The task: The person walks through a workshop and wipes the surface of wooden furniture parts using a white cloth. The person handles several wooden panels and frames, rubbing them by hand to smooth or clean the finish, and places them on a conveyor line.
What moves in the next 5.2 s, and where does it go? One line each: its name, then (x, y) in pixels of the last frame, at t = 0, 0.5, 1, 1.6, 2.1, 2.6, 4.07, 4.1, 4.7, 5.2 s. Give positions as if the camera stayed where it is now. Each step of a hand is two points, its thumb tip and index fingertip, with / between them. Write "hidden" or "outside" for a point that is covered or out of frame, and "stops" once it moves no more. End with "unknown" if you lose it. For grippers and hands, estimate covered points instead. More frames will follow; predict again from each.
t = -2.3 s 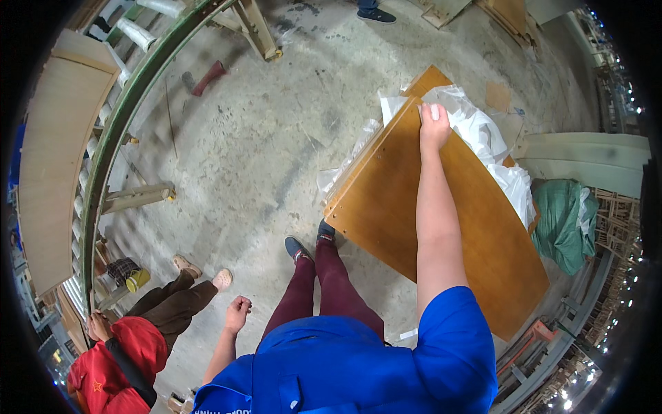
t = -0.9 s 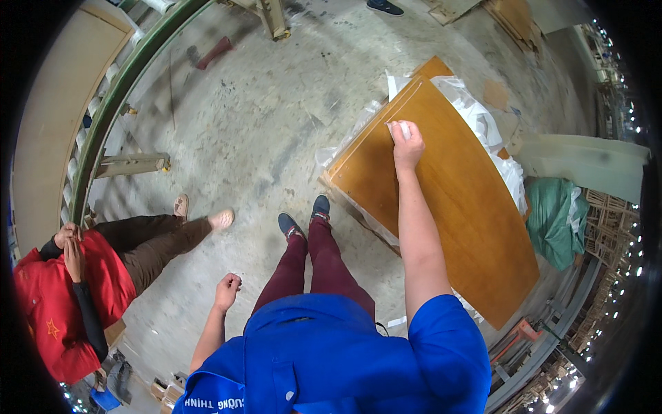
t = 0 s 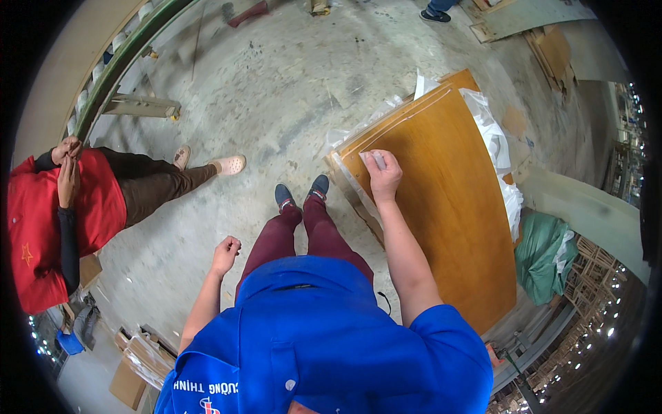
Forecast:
small white cloth-like pouch: (376, 159) (369, 163) (368, 159) (376, 173) (387, 194) (409, 232) (436, 286) (437, 288) (443, 300) (453, 319)
left hand: (238, 241)/(239, 246) (244, 244)/(245, 249) (245, 263)/(247, 267) (246, 295)/(247, 298) (249, 298)/(249, 301) (249, 294)/(249, 297) (285, 287)/(282, 288) (287, 287)/(284, 288) (305, 293)/(300, 293) (325, 300)/(318, 298)
right hand: (369, 154)/(374, 154) (360, 158)/(367, 156) (360, 156)/(365, 153) (367, 168)/(373, 167) (380, 191)/(385, 187) (405, 226)/(408, 225) (435, 281)/(436, 281) (437, 283)/(438, 284) (443, 297)/(444, 297) (454, 315)/(455, 315)

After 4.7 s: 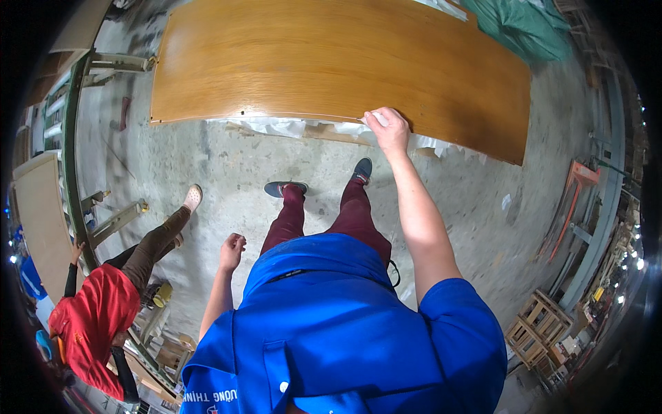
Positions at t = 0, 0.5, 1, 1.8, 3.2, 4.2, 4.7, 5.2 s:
small white cloth-like pouch: (378, 119) (435, 132) (467, 145) (516, 166) (540, 149) (534, 70) (536, 84) (535, 115)
left hand: (243, 235)/(245, 239) (258, 228)/(257, 232) (280, 216)/(277, 220) (305, 212)/(299, 216) (324, 219)/(318, 222) (390, 204)/(386, 210) (389, 203)/(384, 208) (377, 209)/(372, 214)
right hand: (368, 114)/(376, 114) (429, 124)/(434, 126) (465, 138)/(468, 140) (516, 158)/(515, 161) (549, 150)/(542, 141) (531, 64)/(531, 66) (534, 78)/(534, 80) (533, 109)/(533, 111)

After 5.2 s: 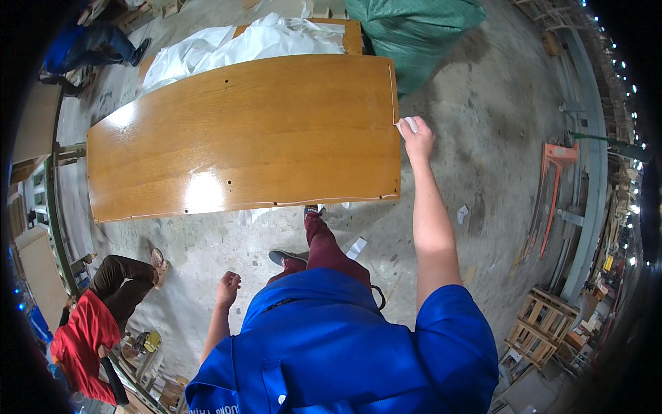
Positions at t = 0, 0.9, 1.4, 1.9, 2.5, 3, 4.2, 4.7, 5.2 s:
small white cloth-like pouch: (410, 124) (411, 182) (404, 197) (347, 178) (245, 76) (242, 77) (245, 179) (245, 186) (226, 181)
left hand: (238, 274)/(239, 277) (233, 281)/(233, 284) (230, 291)/(231, 293) (233, 317)/(234, 319) (227, 302)/(231, 304) (222, 301)/(227, 304) (231, 321)/(234, 321) (232, 323)/(236, 324) (225, 307)/(227, 304)
right hand: (402, 118)/(408, 119) (405, 176)/(410, 177) (399, 193)/(405, 190) (359, 168)/(343, 166) (237, 73)/(244, 70) (232, 74)/(243, 70) (236, 178)/(243, 174) (236, 187)/(242, 181) (219, 166)/(214, 170)

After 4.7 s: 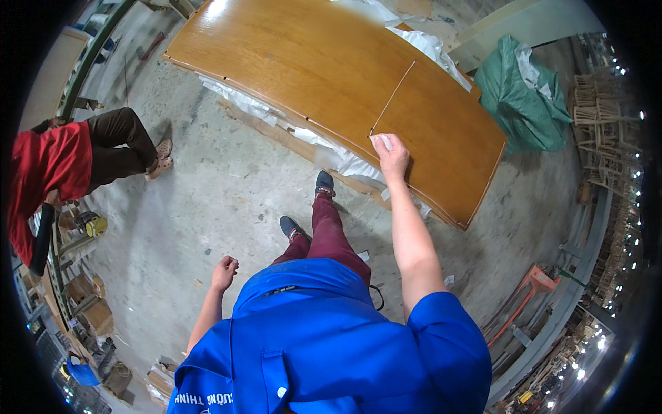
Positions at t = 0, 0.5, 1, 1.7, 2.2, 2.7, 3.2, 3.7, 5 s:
small white cloth-like pouch: (383, 142) (382, 126) (153, 177) (92, 256) (83, 311) (71, 299) (55, 296) (50, 281) (36, 243)
left hand: (236, 259)/(238, 262) (247, 237)/(246, 236) (232, 305)/(236, 304) (163, 316)/(172, 316) (172, 338)/(179, 338) (123, 339)/(127, 339) (114, 332)/(118, 332) (77, 320)/(79, 320) (49, 282)/(47, 282)
right hand: (376, 136)/(381, 136) (391, 110)/(378, 109) (148, 173)/(139, 180) (89, 251)/(88, 263) (78, 306)/(82, 314) (66, 294)/(69, 302) (53, 293)/(54, 299) (48, 277)/(48, 281) (35, 245)/(37, 241)

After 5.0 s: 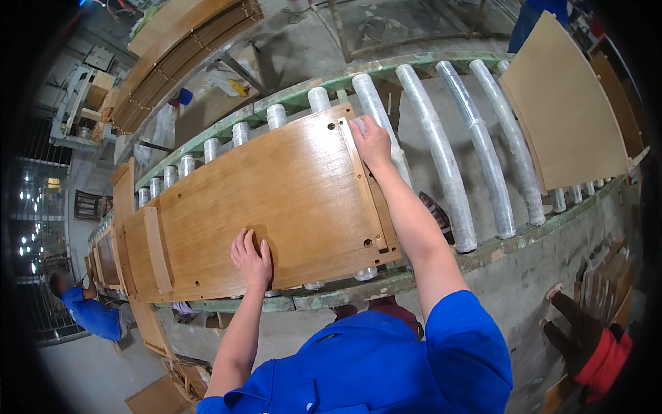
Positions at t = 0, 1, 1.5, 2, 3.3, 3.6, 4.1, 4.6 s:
small white cloth-like pouch: (360, 126) (402, 243) (404, 177) (360, 102) (390, 164) (388, 169) (408, 225) (405, 244)
right hand: (351, 123)/(360, 123) (395, 240)/(399, 239) (410, 163)/(399, 166) (348, 101)/(358, 95) (377, 166)/(387, 162) (377, 171)/(388, 167) (398, 226)/(406, 220) (397, 245)/(409, 239)

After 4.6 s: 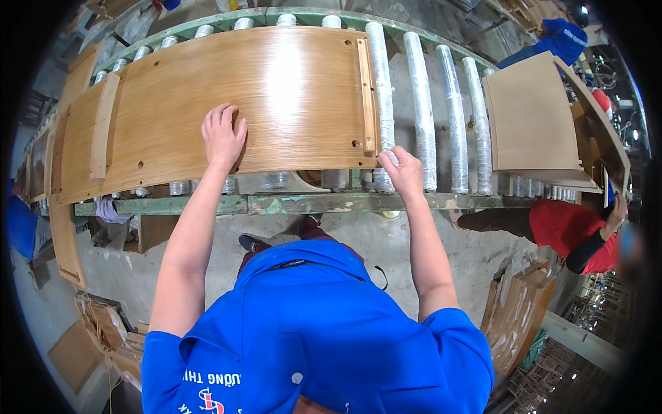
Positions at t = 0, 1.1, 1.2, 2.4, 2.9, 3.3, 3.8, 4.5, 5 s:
small white cloth-like pouch: (390, 157) (167, 86) (164, 84) (126, 164) (150, 97) (154, 58) (153, 65) (140, 151) (141, 161)
wooden strip with drilled holes: (103, 126) (116, 123) (119, 122) (131, 114) stops
left hand: (243, 120)/(236, 107) (114, 165)/(116, 163) (116, 166)/(119, 164) (111, 151)/(106, 136) stops
right hand: (384, 155)/(393, 156) (170, 72)/(163, 81) (166, 71)/(162, 79) (121, 161)/(128, 161) (149, 90)/(153, 89) (147, 57)/(158, 54) (145, 65)/(157, 63) (134, 149)/(142, 146) (136, 160)/(143, 156)

